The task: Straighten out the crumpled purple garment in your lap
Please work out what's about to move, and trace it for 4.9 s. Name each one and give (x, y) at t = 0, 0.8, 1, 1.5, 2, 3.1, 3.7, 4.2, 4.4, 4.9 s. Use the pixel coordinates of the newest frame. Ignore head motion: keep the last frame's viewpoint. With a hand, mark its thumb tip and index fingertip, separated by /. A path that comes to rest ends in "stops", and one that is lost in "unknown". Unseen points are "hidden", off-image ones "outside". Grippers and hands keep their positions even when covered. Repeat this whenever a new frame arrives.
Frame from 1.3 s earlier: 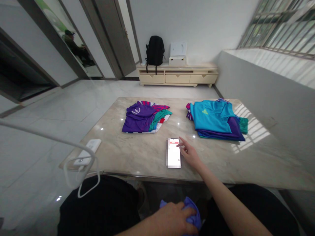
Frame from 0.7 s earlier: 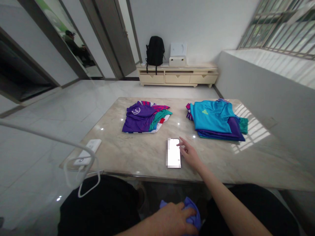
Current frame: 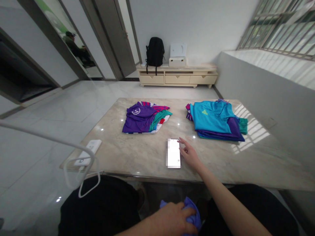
lavender purple shirt: (190, 215) (182, 230) (180, 234) outside (190, 235) (180, 223) outside outside outside outside
left hand: outside/(198, 233) (179, 233)/(194, 220) outside/(193, 226) outside/(192, 224) (181, 212)/(186, 207) (165, 201)/(170, 192) (150, 235)/outside outside outside outside
right hand: (181, 149)/(180, 137) (180, 165)/(176, 157) (180, 165)/(176, 156) (182, 165)/(179, 152) (182, 185)/(176, 188) (191, 222)/(188, 215) (222, 216)/(217, 214) outside outside outside

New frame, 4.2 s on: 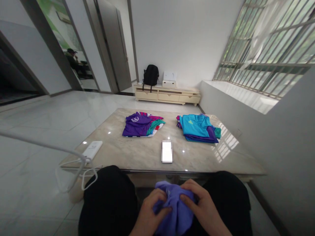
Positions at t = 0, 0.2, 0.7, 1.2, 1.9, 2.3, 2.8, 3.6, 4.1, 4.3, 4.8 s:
lavender purple shirt: (174, 208) (174, 207) (170, 210) (162, 205) (160, 210) (171, 212) (169, 206) (183, 201) (202, 189) (202, 188) (193, 215)
left hand: (172, 207)/(167, 207) (168, 212)/(161, 215) (161, 203)/(157, 210) (133, 193)/(135, 192) (172, 210)/(172, 214) (169, 205)/(168, 186) (171, 201)/(173, 194) (166, 209)/(167, 212) (138, 191)/(144, 192) (130, 188)/(138, 186) (128, 183)/(127, 182)
right hand: (180, 195)/(177, 193) (184, 196)/(182, 193) (183, 198)/(179, 197) (189, 183)/(187, 187) outside/(154, 213) (180, 199)/(174, 200) (167, 212)/(168, 210) (204, 179)/(201, 177) (266, 173)/(267, 172) (268, 174)/(271, 174) (265, 169)/(237, 163)

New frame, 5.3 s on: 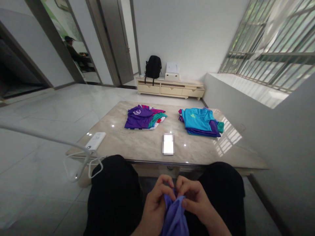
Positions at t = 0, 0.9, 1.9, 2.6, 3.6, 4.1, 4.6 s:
lavender purple shirt: (174, 215) (167, 208) (174, 186) (172, 188) (179, 185) (183, 118) (236, 42)
left hand: (171, 194)/(174, 204) (167, 188)/(170, 192) (153, 187)/(158, 181) (151, 196)/(159, 185) (146, 198)/(151, 190) (159, 50)/(161, 62) (169, 109)/(168, 122)
right hand: (181, 204)/(178, 203) (170, 191)/(169, 186) (198, 171)/(198, 169) (202, 167)/(203, 165) (209, 172)/(209, 169) unknown

